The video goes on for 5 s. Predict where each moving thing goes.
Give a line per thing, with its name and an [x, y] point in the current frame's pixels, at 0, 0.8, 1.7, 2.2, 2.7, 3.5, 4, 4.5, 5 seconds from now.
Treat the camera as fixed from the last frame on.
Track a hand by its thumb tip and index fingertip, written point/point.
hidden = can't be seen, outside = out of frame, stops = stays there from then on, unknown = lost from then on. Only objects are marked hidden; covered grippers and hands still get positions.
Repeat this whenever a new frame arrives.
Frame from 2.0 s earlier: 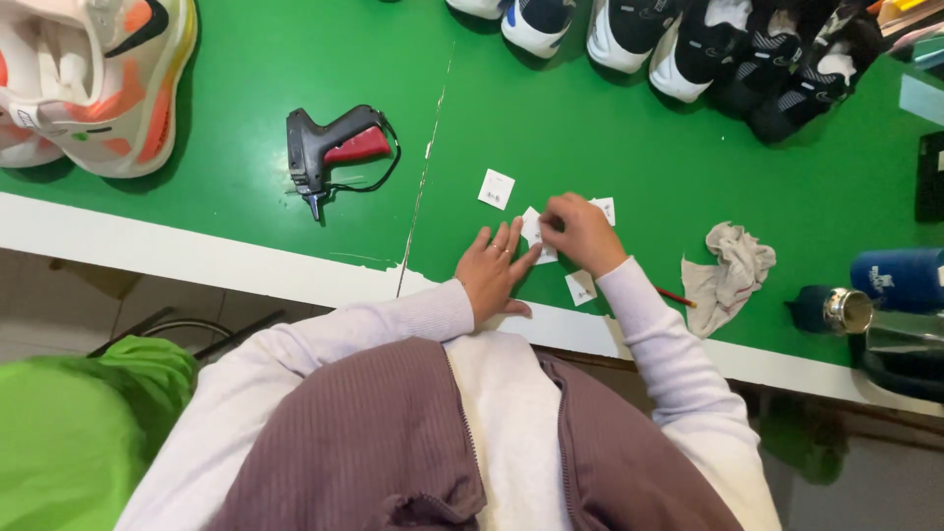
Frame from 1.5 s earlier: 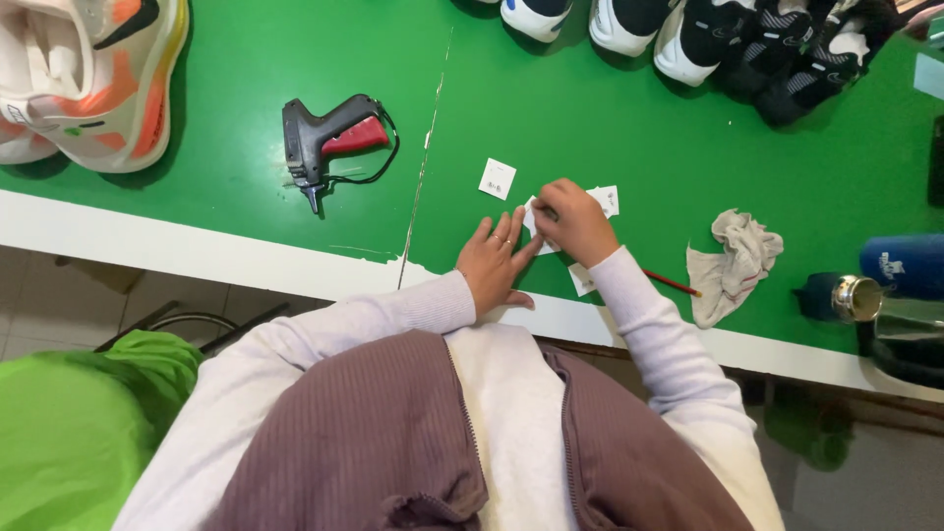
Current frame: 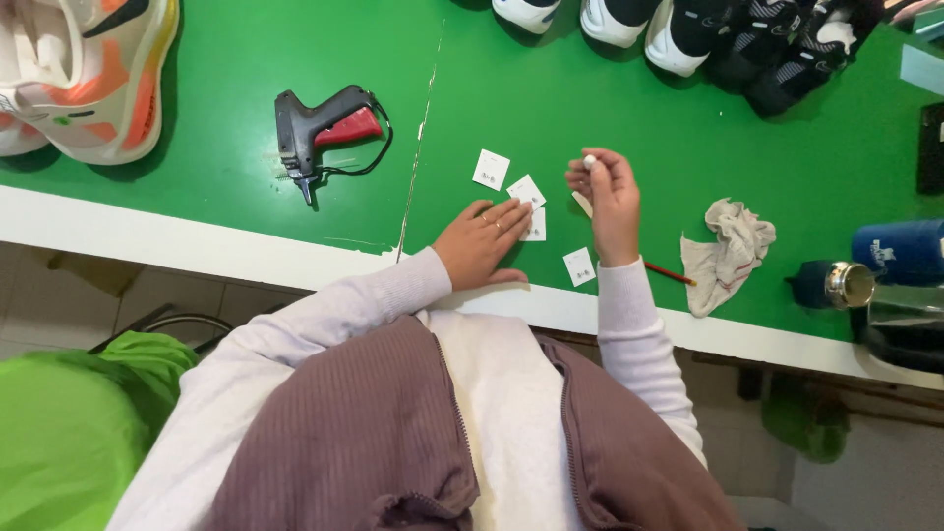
small white eraser: [590, 161] hidden hidden [575, 231] [568, 229] [565, 237] [555, 238] [564, 230] [561, 226]
white square paper tag: [527, 193] [520, 172] stops
white square paper tag: [535, 224] [534, 206] [522, 196] stops
white square paper tag: hidden [592, 199] [557, 235] stops
left hand: [528, 279]/[530, 214] [532, 286]/[548, 229] [523, 295]/[540, 241] [539, 307]/[557, 248] [538, 319]/[554, 253] [543, 325]/[555, 254] stops
right hand: [598, 164]/[590, 152] [645, 232]/[630, 218] [562, 242]/[581, 231] [572, 234]/[577, 222] [568, 235]/[573, 226] [566, 240]/[575, 235] [557, 243]/[569, 237] stops

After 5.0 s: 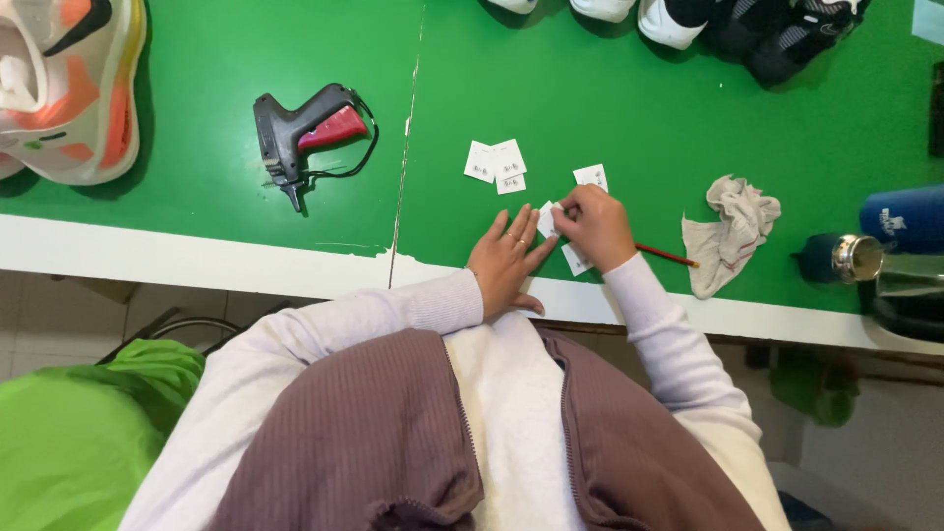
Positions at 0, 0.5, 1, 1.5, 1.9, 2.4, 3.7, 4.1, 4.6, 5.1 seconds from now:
small white eraser: [556, 208] [550, 207] [579, 188] [554, 200] [550, 204] [547, 203] [545, 215] [550, 207] [552, 210] [544, 211]
left hand: [539, 313]/[551, 239] [541, 307]/[551, 240] [528, 291]/[544, 227] [525, 295]/[546, 230] [529, 301]/[547, 232] [529, 308]/[545, 235] stops
right hand: [550, 221]/[563, 215] [553, 213]/[561, 205] [587, 198]/[581, 185] [552, 207]/[557, 194] [547, 212]/[553, 203] [545, 211]/[551, 202] [548, 218]/[553, 209] [551, 218]/[557, 209] [554, 219]/[559, 209] [545, 217]/[550, 209]

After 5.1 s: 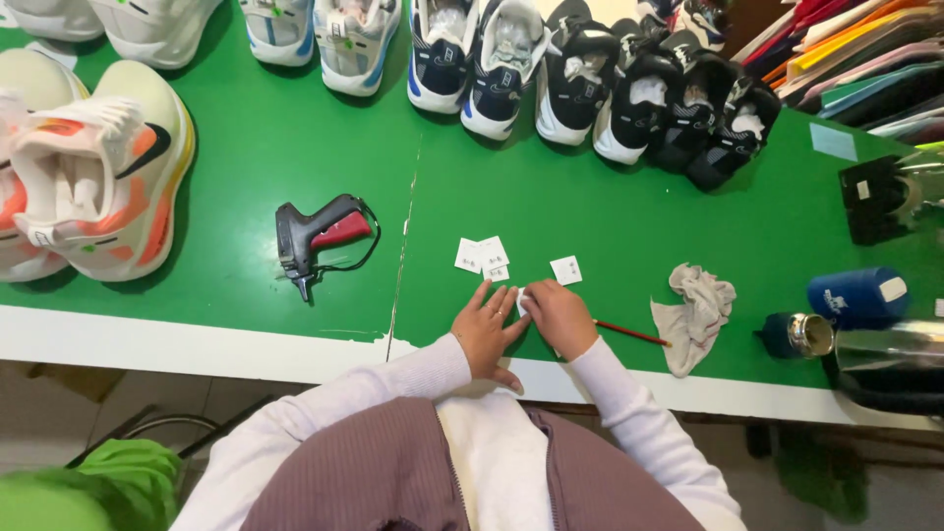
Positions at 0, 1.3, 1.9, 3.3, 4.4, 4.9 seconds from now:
small white eraser: [524, 296] [529, 302] [526, 295] [520, 295] [529, 292] [533, 272]
right hand: [525, 302]/[529, 295] [528, 306]/[528, 296] [529, 302]/[530, 294] [525, 304]/[531, 302] [525, 303]/[536, 300] [536, 276]/[538, 272]

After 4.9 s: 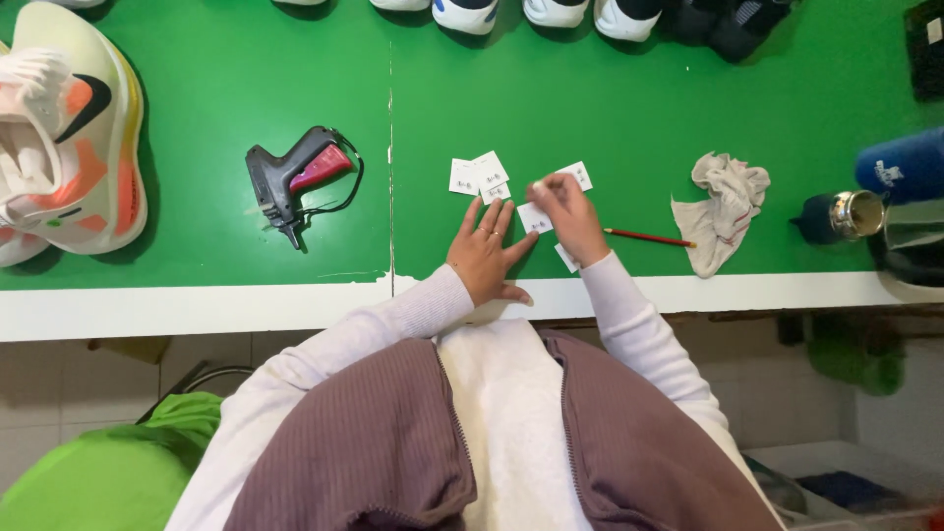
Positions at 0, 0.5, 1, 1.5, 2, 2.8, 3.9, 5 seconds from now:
small white eraser: [537, 186] [568, 188] [551, 220] [626, 209] [591, 180] [567, 183] [565, 194] [558, 178]
white square paper tag: [534, 217] [522, 211] [520, 206] [518, 201] hidden hidden hidden hidden
left hand: [528, 304]/[533, 237] [527, 273]/[522, 220] [551, 232]/[540, 219] [544, 233]/[557, 215] [556, 251]/[567, 201] [548, 264]/[559, 205] stops
right hand: [540, 191]/[543, 185] [577, 194]/[570, 185] [562, 220]/[561, 218] [635, 212]/[626, 199] [591, 189]/[590, 176] [569, 190]/[569, 180] [565, 197]/[566, 187] [562, 185]/[564, 176]

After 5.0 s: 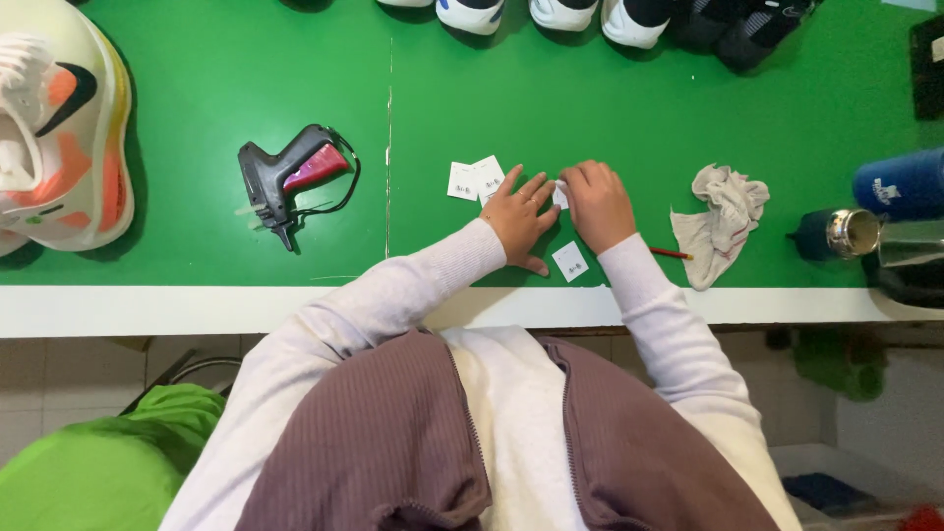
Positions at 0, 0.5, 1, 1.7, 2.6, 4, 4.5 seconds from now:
right hand: [565, 189]/[567, 181] [572, 204]/[573, 194] [570, 192]/[571, 187] [569, 206]/[569, 195] [575, 206]/[575, 196] [565, 193]/[566, 181] [569, 203]/[571, 194]

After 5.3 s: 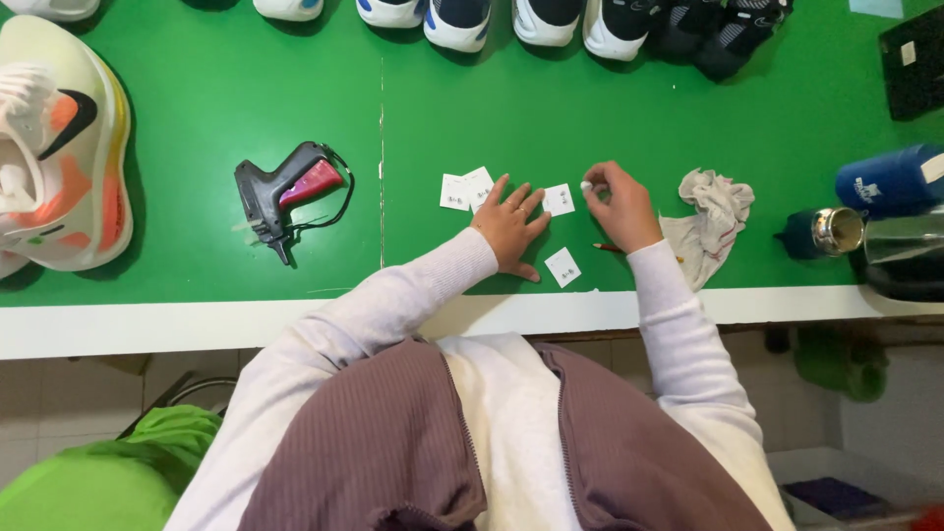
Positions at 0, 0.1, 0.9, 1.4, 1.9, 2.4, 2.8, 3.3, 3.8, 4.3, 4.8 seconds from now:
small white eraser: [586, 186] [580, 188] [564, 193] [550, 193] [550, 201] [556, 201] [559, 201] [556, 205] [555, 193] [561, 177] [609, 150]
right hand: [586, 202]/[586, 179] [581, 202]/[583, 182] [556, 200]/[565, 192] [551, 203]/[559, 195] [552, 206]/[561, 196] [557, 215]/[562, 204] [556, 214]/[562, 203] [557, 210]/[562, 199] [555, 202]/[558, 192] [561, 185]/[558, 175] [608, 152]/[613, 142]

